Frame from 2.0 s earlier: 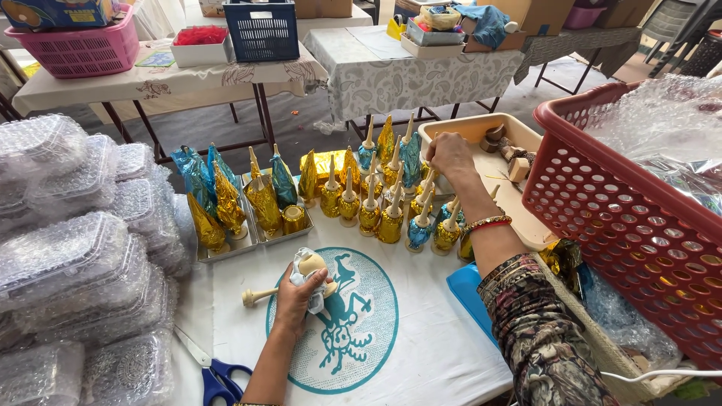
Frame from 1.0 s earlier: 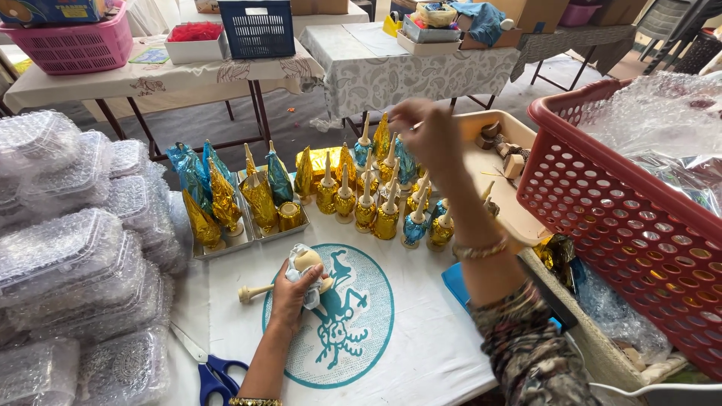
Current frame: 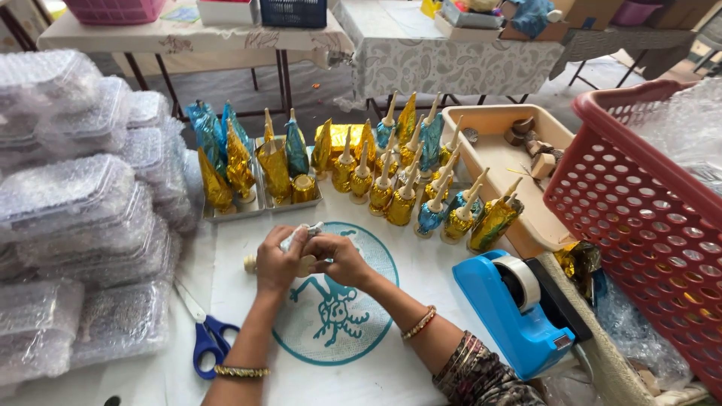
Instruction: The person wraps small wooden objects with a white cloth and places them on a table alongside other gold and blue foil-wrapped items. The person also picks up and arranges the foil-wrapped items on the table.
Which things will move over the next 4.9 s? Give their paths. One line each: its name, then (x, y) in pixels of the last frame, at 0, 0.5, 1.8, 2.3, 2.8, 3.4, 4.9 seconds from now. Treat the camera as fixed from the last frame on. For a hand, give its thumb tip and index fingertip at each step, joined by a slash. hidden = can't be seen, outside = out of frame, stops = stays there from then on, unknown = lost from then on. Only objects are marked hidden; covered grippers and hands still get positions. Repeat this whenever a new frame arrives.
white cloth: (300, 235) (274, 233) (304, 235) (296, 228) (286, 225) (287, 237) (346, 274)
wooden goblet-shaped piece: (305, 257) (286, 240) (302, 216) (313, 235) (311, 234) (310, 236) (363, 259)
left hand: (304, 229)/(303, 231) (259, 226)/(279, 222) (292, 228)/(299, 210) (303, 228)/(302, 231) (292, 225)/(289, 225) (289, 226)/(299, 223) (363, 282)/(358, 259)
right hand: (306, 268)/(304, 257) (299, 270)/(297, 262) (319, 251)/(315, 247) (310, 246)/(318, 230) (310, 247)/(315, 237) (310, 252)/(314, 238) (324, 134)/(317, 113)

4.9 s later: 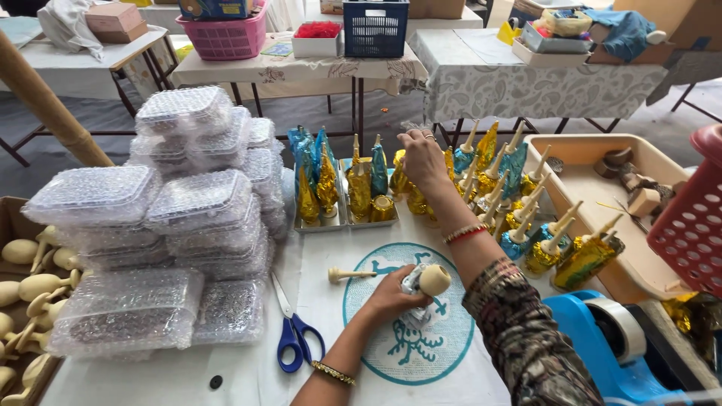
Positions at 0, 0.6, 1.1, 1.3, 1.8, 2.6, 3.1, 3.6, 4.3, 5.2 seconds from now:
white cloth: (415, 293) (418, 295) (411, 294) (409, 294) (408, 294) (407, 292) (381, 250) (375, 245) (372, 246) (374, 262)
wooden goblet-shaped piece: (433, 281) (436, 282) (428, 281) (427, 281) (426, 282) (425, 279) (395, 247) (394, 243) (397, 240) (401, 252)
gold foil cone: (400, 177) (407, 177) (534, 107) (580, 151) (562, 203) (566, 202) stops
left hand: (433, 304)/(428, 280) (435, 304)/(431, 281) (430, 303)/(426, 279) (429, 304)/(423, 278) (428, 304)/(423, 278) (425, 302)/(423, 277) (397, 260)/(378, 241) (400, 261)/(376, 242) (393, 253)/(376, 248) (381, 246)/(378, 261)
right hand: (402, 155)/(397, 135) (419, 145)/(416, 146) (559, 72)/(560, 66) (605, 113)/(608, 115) (584, 169)/(589, 164) (524, 137)/(527, 124) (390, 254)/(394, 242) (399, 251)/(395, 244) (397, 247)/(391, 239) (382, 267)/(402, 245)

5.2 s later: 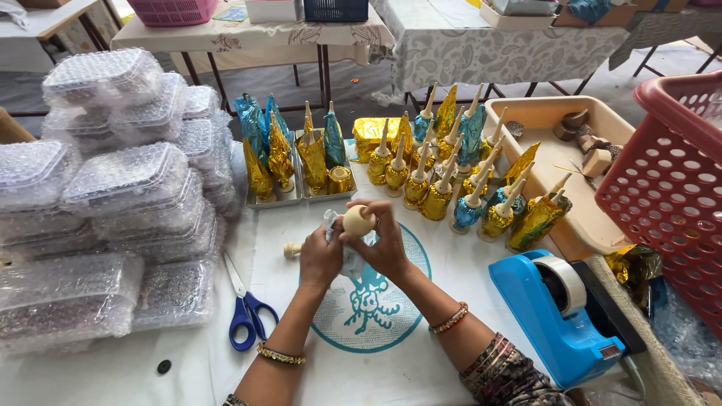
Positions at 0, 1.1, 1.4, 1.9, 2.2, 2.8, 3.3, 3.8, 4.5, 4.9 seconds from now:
white cloth: (336, 235) (340, 223) (319, 244) (355, 246) (345, 257) (267, 203) (306, 214) (347, 238) (344, 236) (309, 217)
wooden goblet-shaped piece: (359, 222) (336, 227) (329, 229) (358, 217) (351, 221) (372, 214) (371, 221) (371, 230) stops
wooden stick with knob: (292, 250) (292, 250) (292, 250) (292, 250) (292, 250) (292, 250) (326, 239) (357, 229) (364, 227) (367, 222)
left hand: (342, 219)/(341, 234) (342, 231)/(340, 213) (304, 214)/(334, 214) (357, 235)/(355, 212) (336, 226)/(364, 220) (274, 210)/(264, 204) (303, 227)/(302, 217) (351, 230)/(354, 230) (346, 224)/(360, 224) (318, 225)/(295, 200)
right hand: (341, 238)/(360, 215) (344, 241)/(344, 225) (330, 249)/(337, 221) (355, 229)/(359, 189) (337, 236)/(349, 198) (356, 232)/(365, 197) (340, 231)/(344, 207) (359, 218)/(359, 205) (362, 212)/(357, 200) (358, 214)/(351, 208)

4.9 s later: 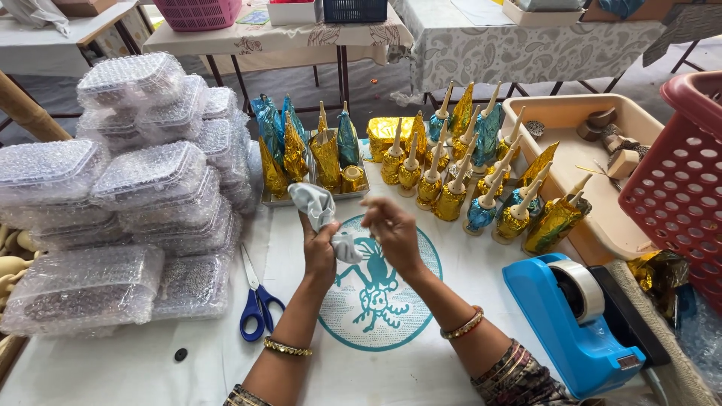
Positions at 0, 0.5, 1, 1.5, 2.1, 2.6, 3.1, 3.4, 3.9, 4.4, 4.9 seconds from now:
white cloth: (322, 217) (308, 234) (310, 236) (312, 237) (331, 242) (335, 248) stops
wooden stick with knob: (372, 220) (332, 240) (331, 244) (330, 243) (373, 205) hidden hidden hidden hidden hidden hidden
gold foil-wrapped piece with stick: (393, 166) (393, 166) (393, 166) (393, 166) (393, 166) (392, 170) (379, 170) stops
gold foil cone: (417, 138) (417, 138) (417, 138) (417, 138) (417, 138) (417, 141) (416, 143) (416, 145) (412, 141) (402, 143) (399, 154)
left hand: (330, 224)/(308, 200) (275, 207)/(301, 224) (283, 209)/(308, 226) (286, 210)/(309, 227) (333, 216)/(338, 226) (337, 219)/(341, 227) stops
right hand: (369, 213)/(362, 208) (333, 250)/(335, 236) (340, 238)/(334, 233) (329, 249)/(336, 230) (363, 198)/(364, 193) (399, 135)/(393, 129) (380, 135)/(378, 126) (422, 112)/(423, 114) (410, 114)/(407, 119) (406, 112)/(402, 118) (386, 134)/(382, 127)

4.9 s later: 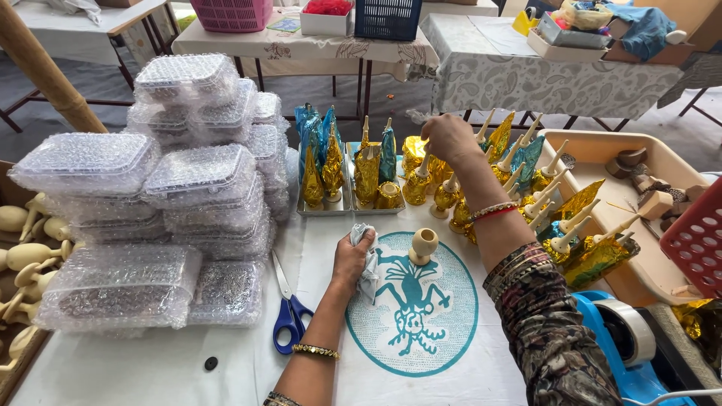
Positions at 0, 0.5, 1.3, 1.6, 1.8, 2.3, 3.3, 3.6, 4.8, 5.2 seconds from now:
gold foil cone: (439, 169) (439, 169) (434, 159) stops
right hand: (427, 149)/(424, 142) (425, 142)/(421, 145) (441, 128)/(442, 131) (441, 127)/(438, 129) (437, 134)/(436, 129) (460, 163)/(456, 155) (441, 156)/(447, 149) (481, 158)/(494, 145) (465, 132)/(465, 135) (463, 139)/(465, 137)

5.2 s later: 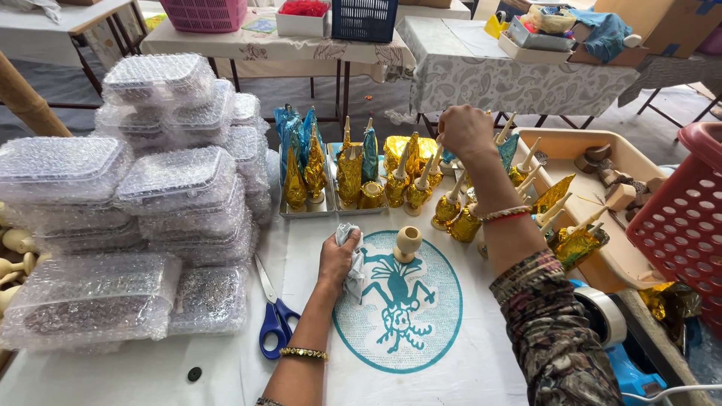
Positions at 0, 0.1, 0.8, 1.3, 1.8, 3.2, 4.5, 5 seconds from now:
right hand: (441, 140)/(442, 138) (457, 165)/(455, 158) (443, 176)/(448, 165) (491, 169)/(492, 163) (471, 148)/(471, 147) (482, 183)/(486, 179) (525, 158)/(525, 155) (492, 157)/(488, 161)

